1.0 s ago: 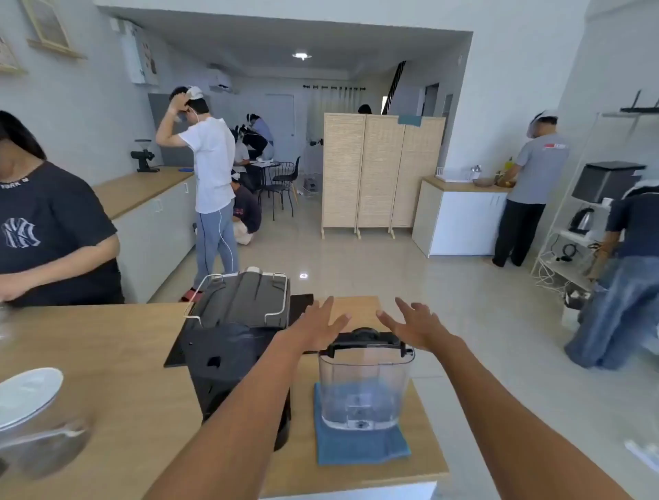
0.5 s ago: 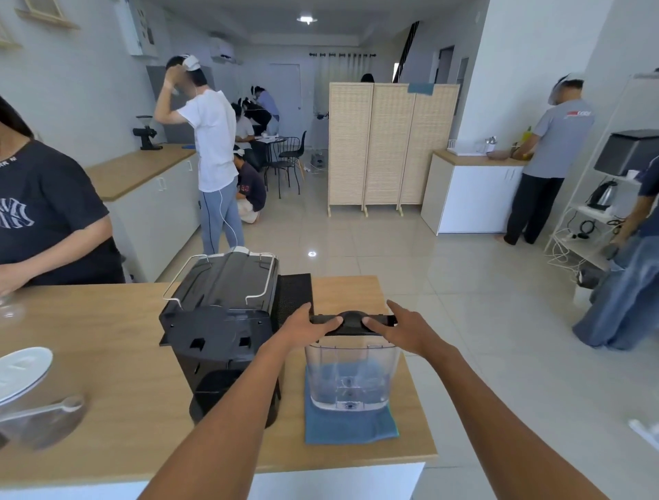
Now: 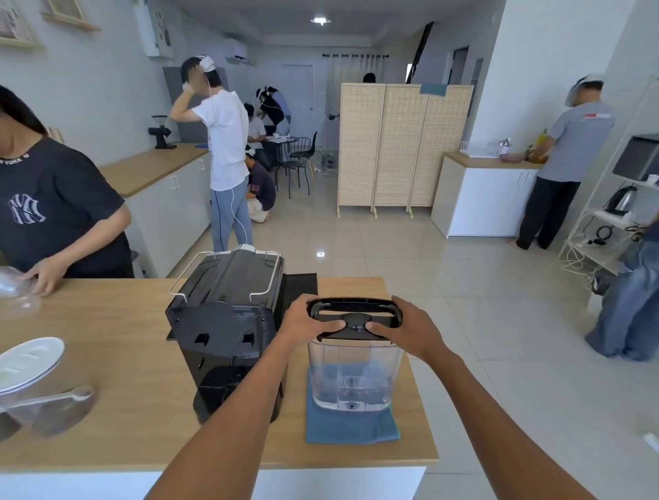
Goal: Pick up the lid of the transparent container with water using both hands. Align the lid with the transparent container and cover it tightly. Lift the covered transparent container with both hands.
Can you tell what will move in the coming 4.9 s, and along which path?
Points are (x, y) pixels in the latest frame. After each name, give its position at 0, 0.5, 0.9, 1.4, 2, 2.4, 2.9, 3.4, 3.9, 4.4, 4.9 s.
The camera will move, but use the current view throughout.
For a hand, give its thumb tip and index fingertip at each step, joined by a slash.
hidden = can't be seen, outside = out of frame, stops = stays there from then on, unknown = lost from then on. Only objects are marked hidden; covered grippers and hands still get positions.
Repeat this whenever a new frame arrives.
transparent water container: (353, 373) (353, 373) (353, 373) (353, 373) (353, 373) (353, 373) (354, 376) (348, 377) (280, 372) (211, 368) (207, 367)
black container lid: (355, 315) (355, 309) (357, 311) (357, 312) (356, 327) (355, 329) (357, 331) (347, 330) (274, 320) (196, 315) (194, 315)
left hand: (343, 326)/(323, 303) (345, 322)/(332, 295) (351, 321)/(328, 298) (335, 292)/(328, 286) (343, 324)/(337, 302) (351, 337)/(336, 302) (352, 343)/(333, 305) (338, 343)/(322, 304) (259, 343)/(237, 294) (185, 333)/(152, 283) (178, 330)/(159, 283)
right hand: (367, 324)/(383, 304) (365, 321)/(386, 290) (367, 322)/(383, 301) (383, 294)/(384, 286) (385, 323)/(382, 300) (380, 327)/(376, 303) (364, 354)/(375, 308) (356, 354)/(370, 308) (287, 349)/(309, 290) (204, 336)/(257, 276) (203, 332)/(256, 280)

